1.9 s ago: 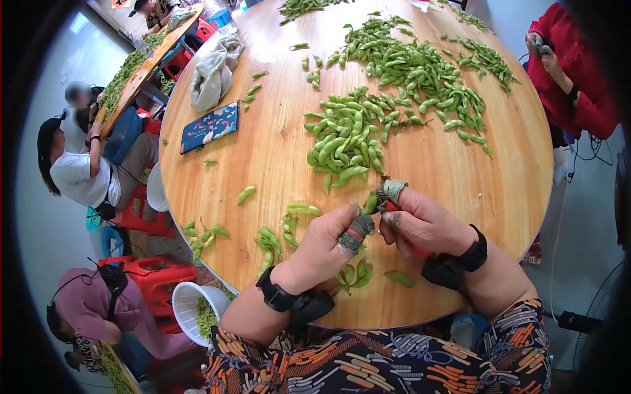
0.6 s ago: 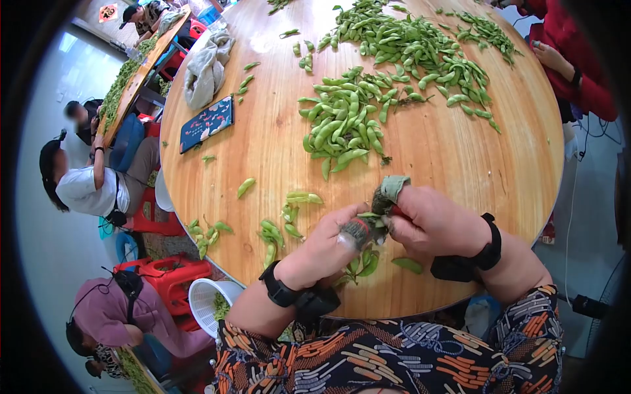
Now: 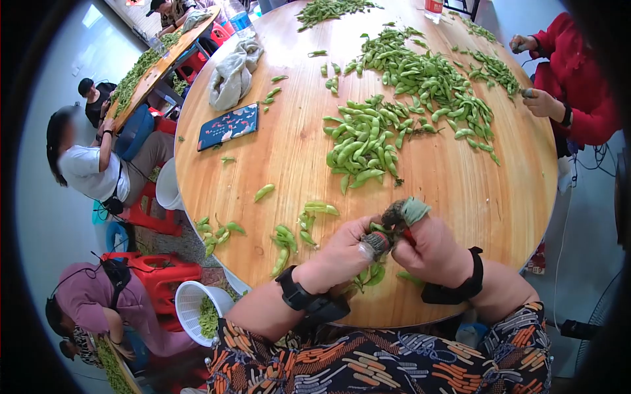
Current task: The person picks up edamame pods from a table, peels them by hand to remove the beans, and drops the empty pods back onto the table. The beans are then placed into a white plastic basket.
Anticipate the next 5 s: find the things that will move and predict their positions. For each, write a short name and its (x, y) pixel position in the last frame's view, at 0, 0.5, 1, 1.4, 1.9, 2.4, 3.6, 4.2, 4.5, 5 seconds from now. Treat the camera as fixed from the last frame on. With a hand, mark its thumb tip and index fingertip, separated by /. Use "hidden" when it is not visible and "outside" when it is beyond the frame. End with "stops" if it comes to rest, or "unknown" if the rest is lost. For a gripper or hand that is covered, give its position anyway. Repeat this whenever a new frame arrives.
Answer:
small red-handled knife: (407, 235) (413, 225) (419, 214) (413, 234) (408, 220) (407, 215) (408, 216) (405, 228) (427, 234) (421, 247)
green edamame pod: (368, 176) (362, 178) (380, 188) (384, 207) (388, 211) (392, 214) (387, 215) (389, 224) (399, 208) (393, 220)
left hand: (391, 237)/(397, 235) (322, 186)/(335, 189) (347, 196)/(356, 197) (369, 213)/(380, 220) (377, 235)/(373, 224) (381, 238)/(380, 228) (379, 242)/(378, 237) (380, 247)/(379, 243) (386, 233)/(376, 225) (389, 244)/(389, 238)
right hand: (396, 242)/(391, 225) (384, 198)/(387, 190) (391, 179)/(383, 178) (395, 203)/(384, 198) (408, 223)/(394, 222) (406, 219)/(391, 216) (407, 224)/(401, 226) (399, 235)/(385, 231) (411, 215)/(401, 214) (410, 228)/(398, 234)

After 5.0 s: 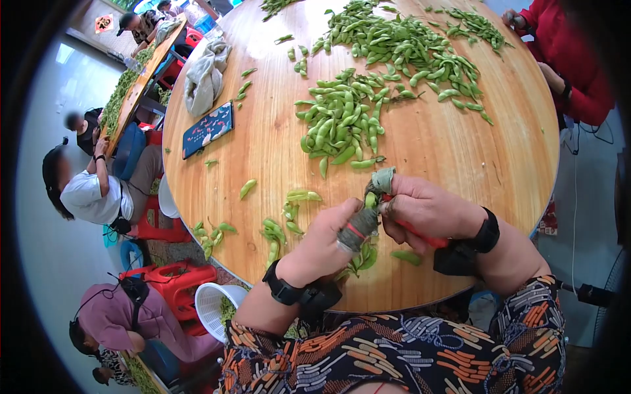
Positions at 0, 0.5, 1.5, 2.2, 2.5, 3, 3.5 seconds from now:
small red-handled knife: (406, 227) (399, 197) (381, 212) (381, 205) (395, 192) (382, 209) (401, 217)
green edamame pod: (371, 201) (372, 192) hidden (355, 195) (357, 202) (347, 204) (358, 206)
left hand: (372, 227)/(371, 219) (368, 215)/(372, 210) (369, 227)/(376, 207) (359, 200)/(363, 181) (358, 201)/(367, 180) (354, 212)/(357, 165) (365, 217)/(383, 198)
right hand: (391, 206)/(379, 215) (383, 208)/(385, 195) (379, 217)/(383, 205) (371, 210)/(375, 190) (382, 195)/(376, 175) (367, 219)/(355, 202) (379, 205)/(361, 195)

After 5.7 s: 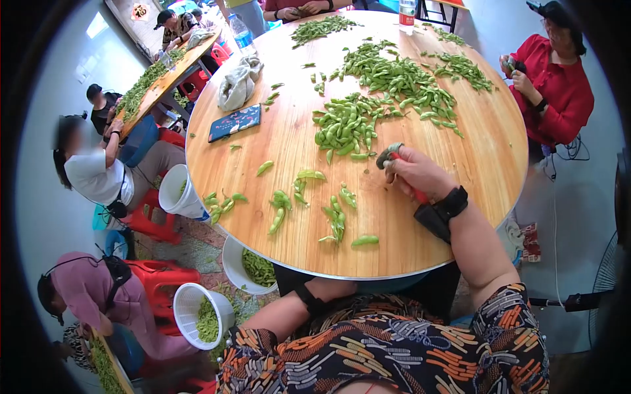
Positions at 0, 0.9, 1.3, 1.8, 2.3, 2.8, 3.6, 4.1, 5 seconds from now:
small red-handled knife: (410, 183) (424, 175) (425, 172) (396, 176) (397, 163) (402, 187) (395, 122) (366, 130) (395, 157)
pile of green edamame pods: (347, 124) (347, 124) (347, 124) (347, 124) (347, 124) (347, 124) (347, 124) (354, 149) (367, 149)
bunch of empty edamame shells: (336, 219) (336, 219) (316, 207) (232, 197) stops
right hand: (390, 168)/(386, 171) (406, 151)/(403, 155) (407, 150)/(403, 155) (379, 166)/(371, 168) (383, 160)/(376, 163) (383, 191)/(376, 169) (386, 130)/(390, 127) (364, 133)/(361, 124) (378, 155)/(368, 137)

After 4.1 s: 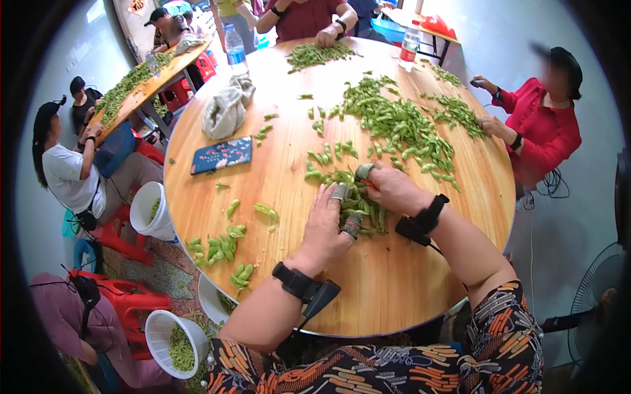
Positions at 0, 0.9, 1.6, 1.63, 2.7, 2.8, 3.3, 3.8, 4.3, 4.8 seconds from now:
small red-handled knife: (371, 183) (414, 231) (425, 218) (423, 218) (422, 256) (424, 257) (409, 269) (394, 281) (377, 293) (375, 274)
green edamame pod: hidden (377, 222) (387, 224) (388, 223) (388, 243) (391, 243) (380, 255) (369, 267) (343, 287) (273, 252)
pile of green edamame pods: (355, 202) (372, 207) stops
left hand: (353, 218)/(342, 186) (383, 239)/(395, 234) (392, 241)/(396, 231) (391, 241)/(395, 232) (388, 259)/(389, 251) (394, 260)/(398, 252) (392, 275)/(382, 276) (381, 269)/(386, 277) (364, 295)/(371, 289) (283, 280)/(290, 265)
right hand: (369, 187)/(365, 177) (396, 228)/(390, 210) (411, 218)/(401, 213) (412, 217)/(402, 212) (406, 239)/(393, 239) (407, 239)/(396, 239) (397, 268)/(394, 261) (393, 269)/(393, 261) (373, 297)/(366, 283) (346, 237)/(344, 228)

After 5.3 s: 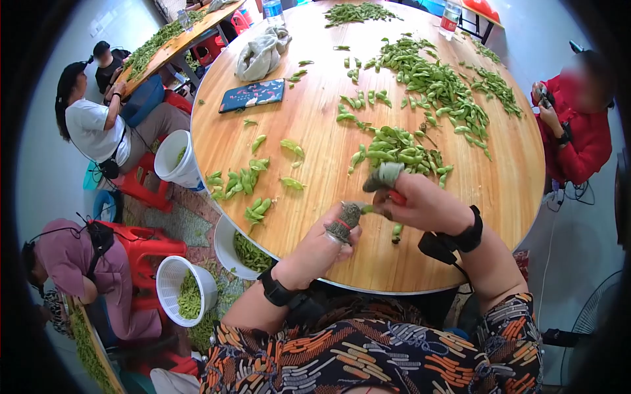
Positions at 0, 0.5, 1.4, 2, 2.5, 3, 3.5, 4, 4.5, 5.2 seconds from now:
small red-handled knife: (397, 197) (404, 193) (415, 237) hidden hidden hidden (400, 212) (410, 198) (393, 209) (390, 211)
green edamame pod: (369, 209) (372, 204) (376, 219) (380, 231) (376, 215) (362, 200) stops
left hand: (350, 211)/(365, 218) (370, 227)/(376, 221) (373, 240)/(373, 234) (382, 227)/(386, 231) (377, 213)/(385, 213) (328, 205)/(346, 201) (350, 212)/(365, 208) (378, 223)/(383, 216) (370, 230)/(365, 227) (365, 229)/(366, 230)
right hand: (380, 208)/(373, 192) (397, 199)/(394, 195) (399, 217)/(382, 220) (389, 222)/(391, 217) (393, 219)/(392, 207) (396, 207)/(400, 198) (403, 217)/(406, 205) (392, 200)/(392, 189) (394, 215)/(386, 217) (390, 214)/(373, 211)

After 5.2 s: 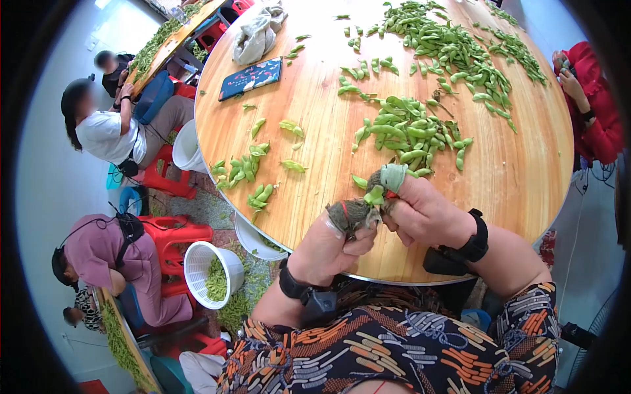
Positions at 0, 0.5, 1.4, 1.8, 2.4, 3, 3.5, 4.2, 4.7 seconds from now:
small red-handled knife: (391, 197) (403, 185) (420, 166) hidden hidden (421, 152) (437, 183) (427, 168) (423, 170)
green edamame pod: (361, 182) (361, 182) (361, 182) (361, 182) (329, 215) (306, 217) stops
green edamame pod: (375, 196) (360, 206) (358, 200) (358, 200) (331, 219) (327, 234) hidden hidden hidden
green edamame pod: hidden hidden hidden hidden hidden hidden (404, 158) (403, 171) (396, 158)
left hand: (363, 218)/(365, 219) (379, 224)/(383, 218) (369, 249)/(369, 229) (353, 262)/(352, 249) (381, 271)/(392, 252) (366, 289)/(374, 278) (409, 196)/(413, 174) (398, 191)/(406, 184) (388, 186)/(398, 179)
right hand: (392, 201)/(371, 198) (385, 217)/(381, 209) (411, 164)/(414, 154) (414, 160)/(423, 157) (351, 214)/(358, 204) (419, 158)/(423, 148) (410, 168)/(407, 166) (414, 169)/(410, 167) (425, 173)/(408, 172)

